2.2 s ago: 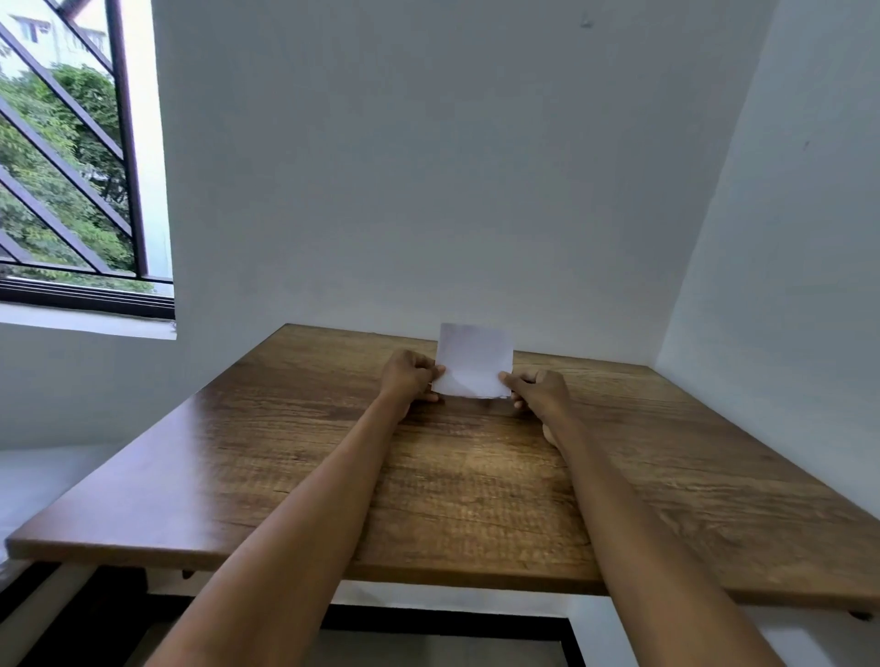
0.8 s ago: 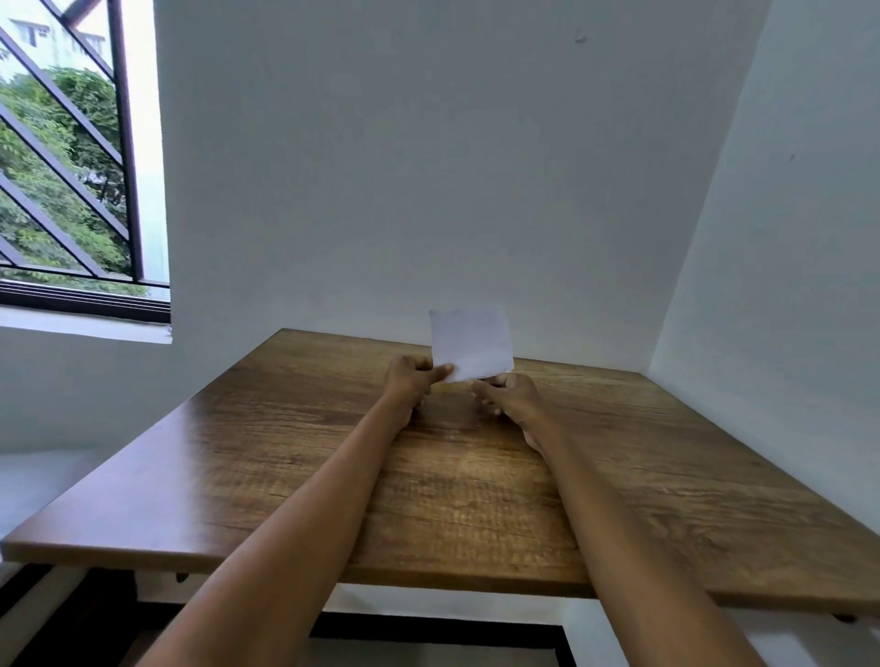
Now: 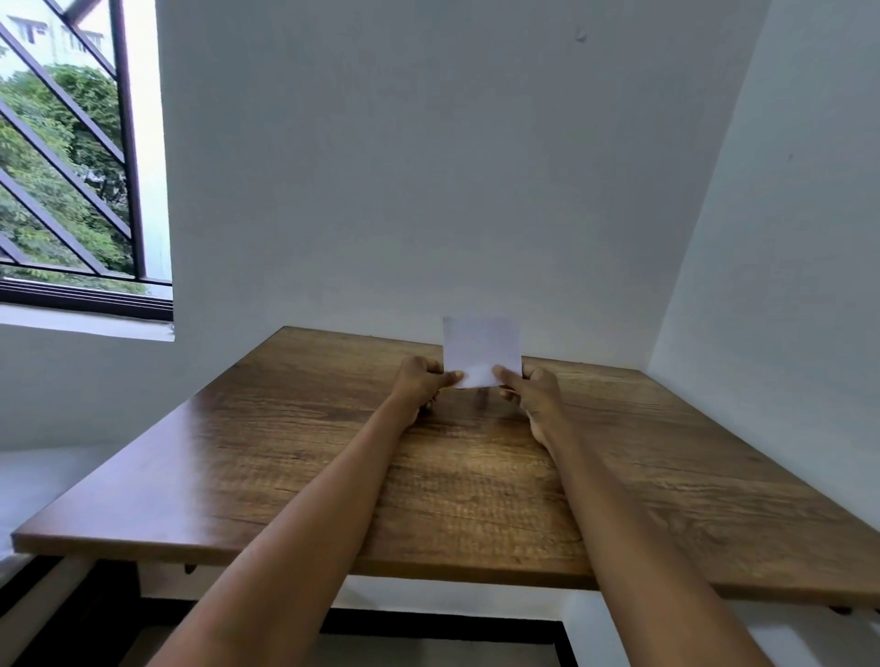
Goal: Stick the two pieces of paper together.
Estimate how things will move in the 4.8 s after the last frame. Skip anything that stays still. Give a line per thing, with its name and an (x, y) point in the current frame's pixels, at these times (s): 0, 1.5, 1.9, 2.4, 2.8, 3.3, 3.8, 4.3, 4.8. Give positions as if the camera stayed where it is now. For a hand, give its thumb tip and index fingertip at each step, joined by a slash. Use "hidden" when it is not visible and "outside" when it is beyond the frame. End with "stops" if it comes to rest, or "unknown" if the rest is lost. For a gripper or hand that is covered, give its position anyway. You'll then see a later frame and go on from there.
white paper squares: (483, 352) (491, 339) (477, 342) (483, 355) (464, 391) (468, 403) (488, 386) (470, 363) (477, 359)
left hand: (462, 371)/(452, 381) (459, 342)/(460, 352) (468, 365)/(460, 370) (474, 376)/(462, 379) (453, 340)/(448, 347) (453, 358)/(459, 353) (458, 343)/(459, 353) (448, 348)/(441, 357) (455, 360)/(448, 366)
right hand: (494, 364)/(496, 367) (488, 363)/(495, 362) (480, 361)/(483, 368) (503, 356)/(505, 361) (494, 365)/(489, 371) (485, 364)/(482, 379) (519, 347)/(509, 362) (490, 356)/(489, 369) (497, 374)/(503, 366)

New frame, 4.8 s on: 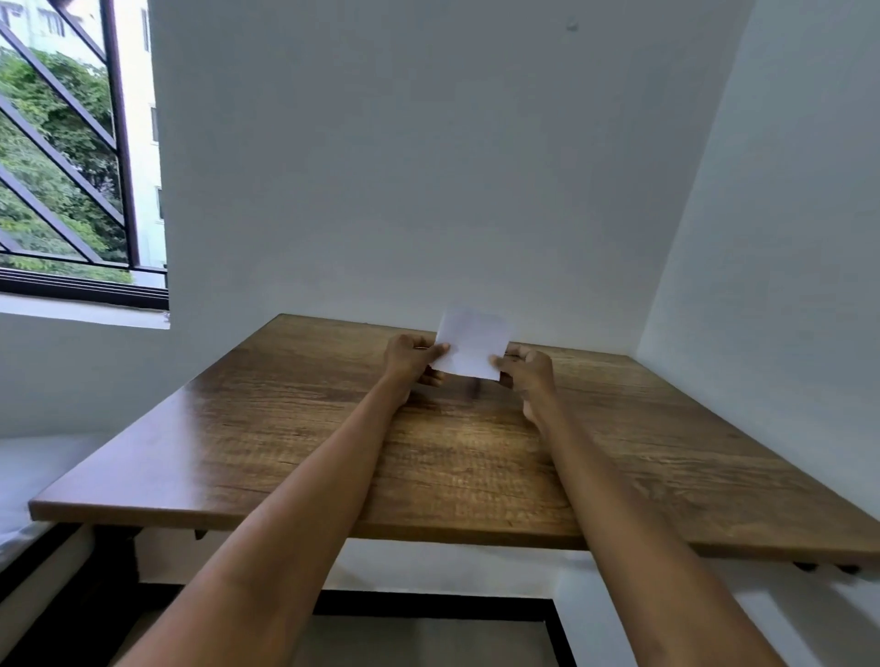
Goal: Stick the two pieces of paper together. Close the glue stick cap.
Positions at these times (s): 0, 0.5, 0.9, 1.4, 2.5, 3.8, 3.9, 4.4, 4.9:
white paper squares: (470, 342) (539, 361) (556, 375) stops
blue glue stick: (486, 339) (486, 339) (486, 339) (486, 339) (465, 299) (460, 295) (457, 299) (474, 298) (473, 302)
left hand: (449, 343)/(442, 350) (504, 366)/(501, 347) (525, 369)/(520, 368) (473, 333)/(470, 335) (475, 299)/(480, 295) (470, 292)/(476, 288) (469, 296)/(474, 292) (484, 295)/(488, 292) (482, 300)/(487, 298)
right hand: (490, 357)/(495, 349) (565, 363)/(572, 364) (577, 380)/(586, 374) (479, 346)/(503, 331) (456, 327)/(453, 321) (458, 317)/(477, 319) (460, 322)/(464, 319) (460, 315)/(475, 312) (461, 318)/(473, 313)

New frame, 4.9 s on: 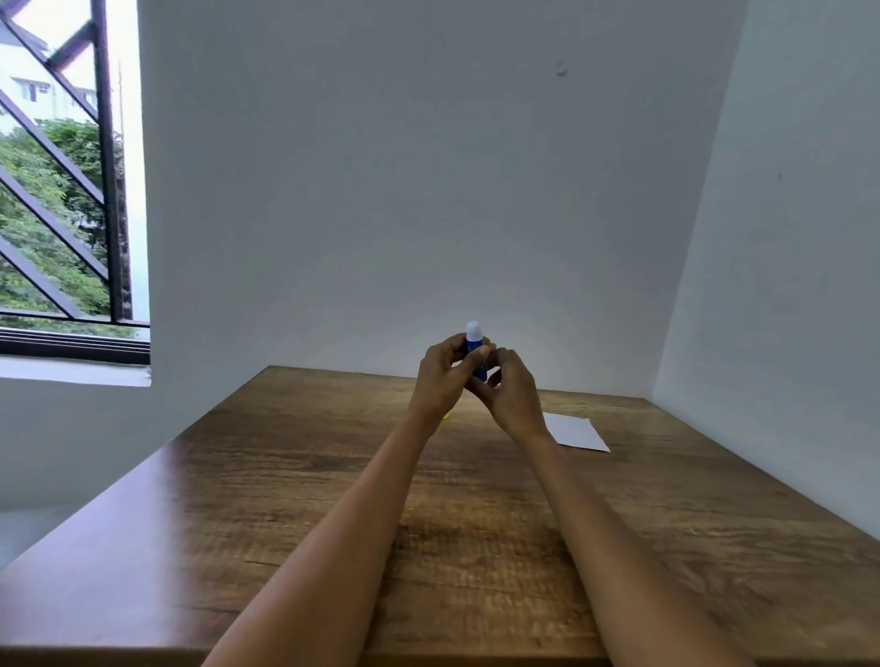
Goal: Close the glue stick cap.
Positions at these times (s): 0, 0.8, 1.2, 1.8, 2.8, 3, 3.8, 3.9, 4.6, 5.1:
right hand: (462, 368)/(476, 361) (462, 369)/(469, 362) (463, 362)/(461, 342) (461, 367)/(468, 353) (457, 369)/(465, 352) (463, 372)/(476, 368) (472, 371)/(491, 375) (470, 371)/(479, 364) (466, 376)/(467, 368) (462, 376)/(463, 375)

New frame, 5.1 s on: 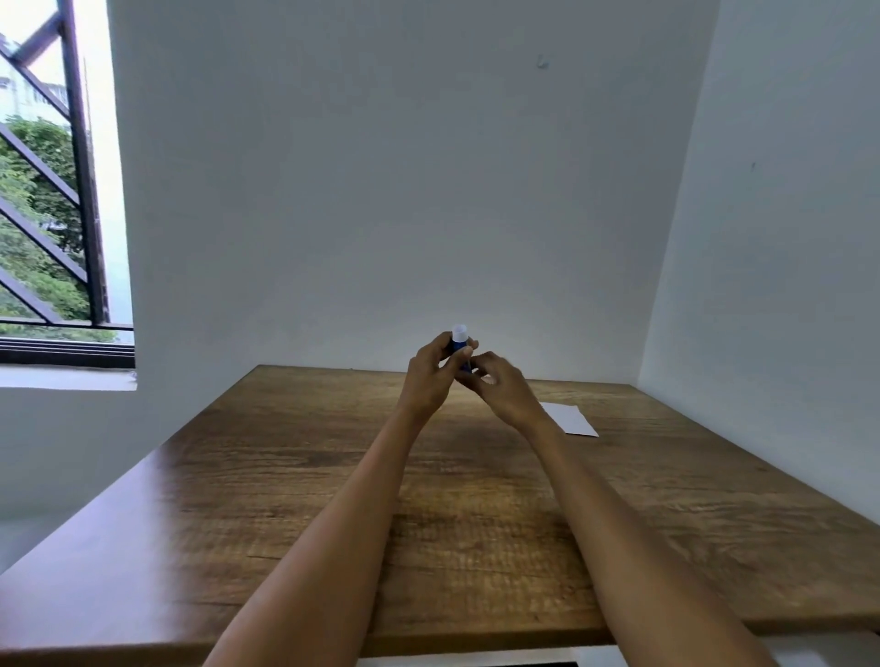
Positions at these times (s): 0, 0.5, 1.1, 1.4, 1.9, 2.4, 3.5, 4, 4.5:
blue glue stick: (461, 348) (457, 347) (461, 349) (467, 358) (402, 361) (432, 365) (447, 371) (489, 381) (484, 391)
yellow glue stick cap: (437, 403) (437, 403) (437, 403) (437, 403) (437, 403) (474, 331) (447, 345) (491, 357) (487, 368)
left hand: (466, 347)/(472, 340) (460, 346)/(465, 341) (467, 348)/(470, 340) (473, 363)/(469, 350) (412, 367)/(408, 350) (446, 372)/(440, 359) (455, 363)/(450, 354) (476, 363)/(483, 374) (468, 366)/(470, 377)
right hand: (454, 368)/(455, 367) (452, 368)/(453, 368) (455, 367)/(464, 368) (454, 376)/(464, 365) (417, 401)/(439, 383) (475, 328)/(478, 322) (462, 372)/(458, 348) (483, 386)/(494, 374) (471, 401)/(489, 381)

